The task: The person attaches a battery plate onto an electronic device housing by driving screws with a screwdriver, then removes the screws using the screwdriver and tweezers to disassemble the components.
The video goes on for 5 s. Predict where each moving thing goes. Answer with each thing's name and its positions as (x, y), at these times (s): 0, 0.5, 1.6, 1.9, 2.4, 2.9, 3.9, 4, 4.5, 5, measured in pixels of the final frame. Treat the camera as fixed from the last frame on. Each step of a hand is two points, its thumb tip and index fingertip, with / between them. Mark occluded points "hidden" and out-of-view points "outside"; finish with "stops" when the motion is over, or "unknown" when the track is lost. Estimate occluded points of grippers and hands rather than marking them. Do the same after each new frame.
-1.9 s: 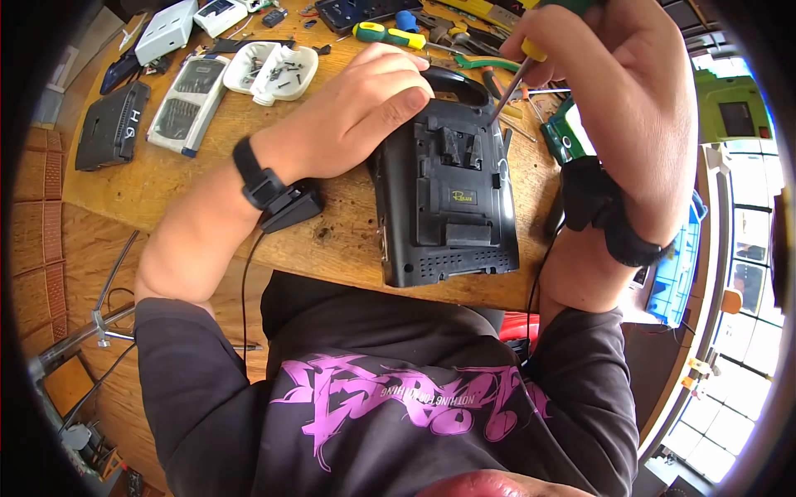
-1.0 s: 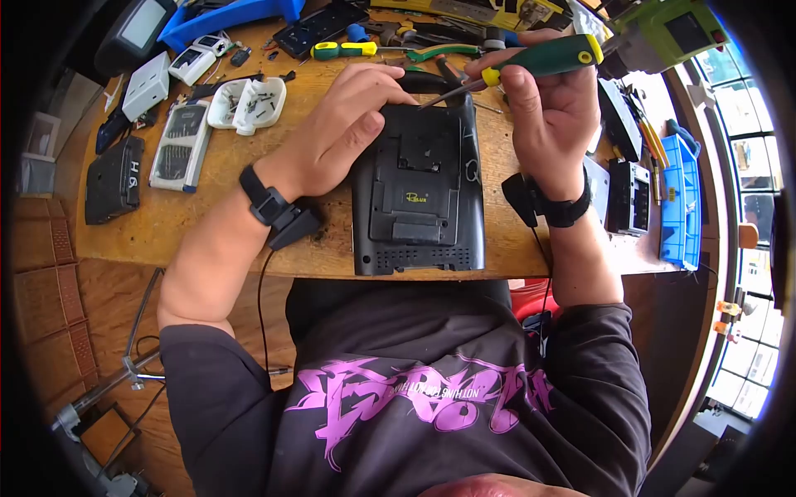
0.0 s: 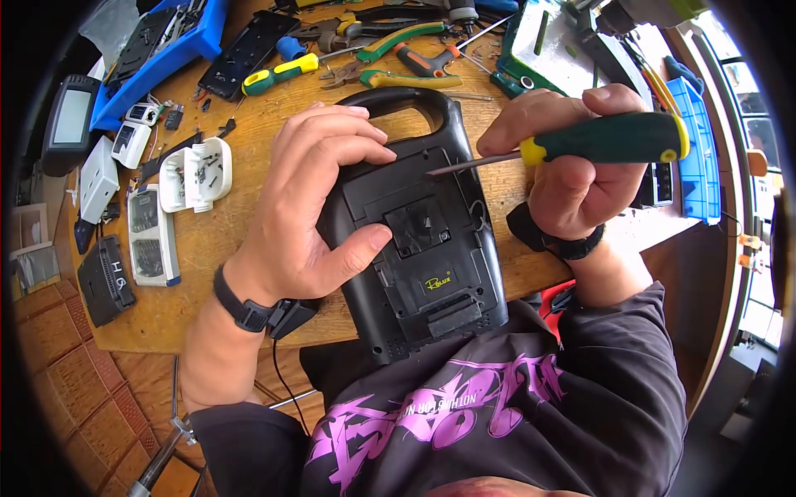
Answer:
large green and yellow screwdriver: (560, 145) (568, 156) (575, 159) (577, 163) (568, 136) (576, 147) (574, 139) (574, 127) (573, 140) (573, 134)
black device housing with battery plate: (417, 236) (421, 235) (425, 232) (425, 232) (426, 231) (428, 234) stops
left hand: (388, 230)/(381, 156) (387, 225)/(379, 154) (386, 200)/(399, 148) (387, 201)/(398, 149) (390, 202)/(397, 147) (393, 202)/(400, 148) stops
right hand: (575, 185)/(584, 71) (565, 195)/(588, 79) (570, 218)/(590, 89) (567, 226)/(595, 93) (564, 164)/(569, 55) (542, 135)/(549, 28) (599, 220)/(691, 92) (593, 218)/(680, 86) (613, 200)/(707, 100) (604, 195)/(655, 57)

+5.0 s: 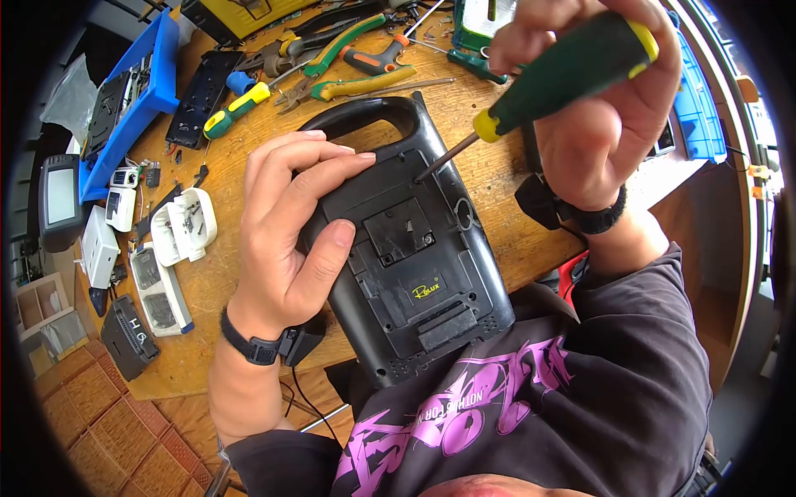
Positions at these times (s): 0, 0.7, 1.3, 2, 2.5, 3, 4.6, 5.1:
large green and yellow screwdriver: (520, 102) (519, 93) (506, 77) (525, 92) (514, 73) (520, 82) (544, 126) (541, 122)
right hand: (578, 170)/outside (602, 162)/outside (577, 102)/outside (583, 126)/outside (594, 69)/outside (601, 64)/outside (705, 84)/(584, 149) (692, 63)/(604, 111)

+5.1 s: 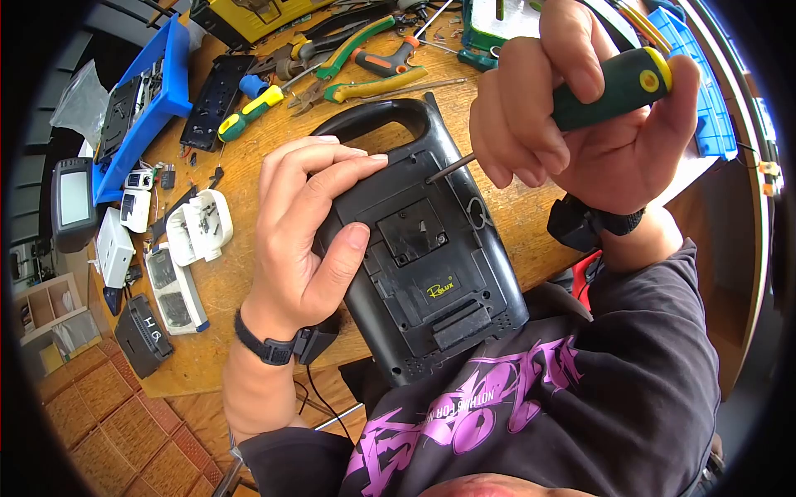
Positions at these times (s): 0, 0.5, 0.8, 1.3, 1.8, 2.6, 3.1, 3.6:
right hand: (697, 57)/(609, 108) (660, 53)/(562, 108) (702, 69)/(584, 136) (706, 63)/(573, 141) (704, 74)/(576, 149) (704, 80)/(568, 143) (716, 70)/(574, 117) (707, 85)/(587, 116)

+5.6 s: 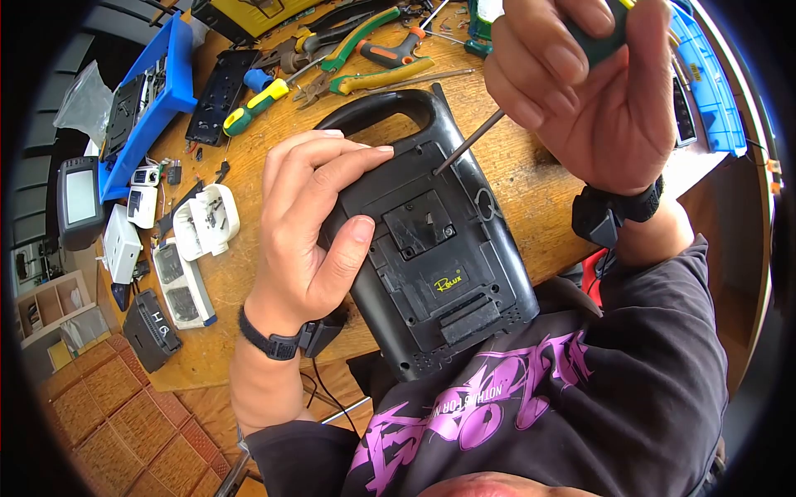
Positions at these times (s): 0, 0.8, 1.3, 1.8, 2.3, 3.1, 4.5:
large green and yellow screwdriver: (547, 77) (543, 53) (516, 71) (488, 79) (474, 74) (474, 93) (470, 92)
black tweezers: (443, 102) (443, 102) (443, 102) (443, 102) (443, 102) (443, 102) (454, 123)
left hand: (376, 225)/(370, 157) (383, 225)/(380, 160) (361, 217)/(358, 155) stops
right hand: (648, 2)/(614, 6) outside outside/(514, 8) (464, 8)/(453, 9) (443, 60)/(455, 15) (451, 88)/(454, 34) (471, 126)/(491, 127)

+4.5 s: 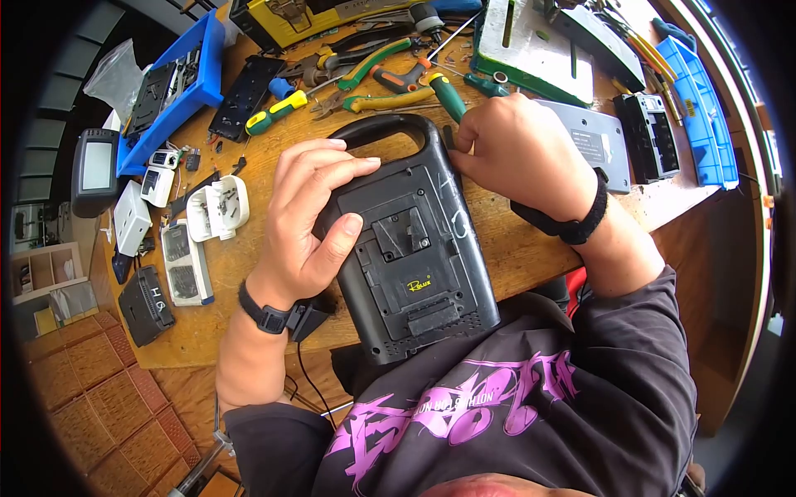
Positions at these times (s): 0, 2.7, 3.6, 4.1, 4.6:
black tweezers: (450, 147) (440, 109) (451, 140) stops
right hand: (464, 150)/(482, 153) (438, 110)/(467, 104) (431, 176)/(459, 143) (429, 185)/(457, 152) (429, 173)/(460, 145)

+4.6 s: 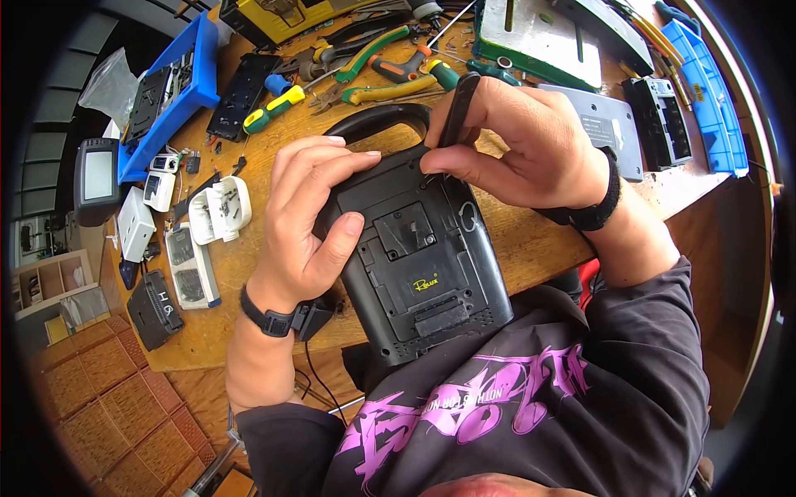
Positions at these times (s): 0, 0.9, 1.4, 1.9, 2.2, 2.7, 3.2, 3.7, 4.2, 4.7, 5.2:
black tweezers: (453, 124) (462, 162) (468, 127) (471, 132) (467, 109) (454, 90) (441, 107) (428, 127) (440, 139) stops
right hand: (432, 167)/(464, 135) (442, 181)/(469, 147) (437, 159)/(466, 135) (438, 157)/(461, 137) (432, 137)/(446, 121) (428, 121)/(430, 94) (425, 124)/(428, 102) (422, 150)/(428, 125) (422, 157)/(425, 133) unknown

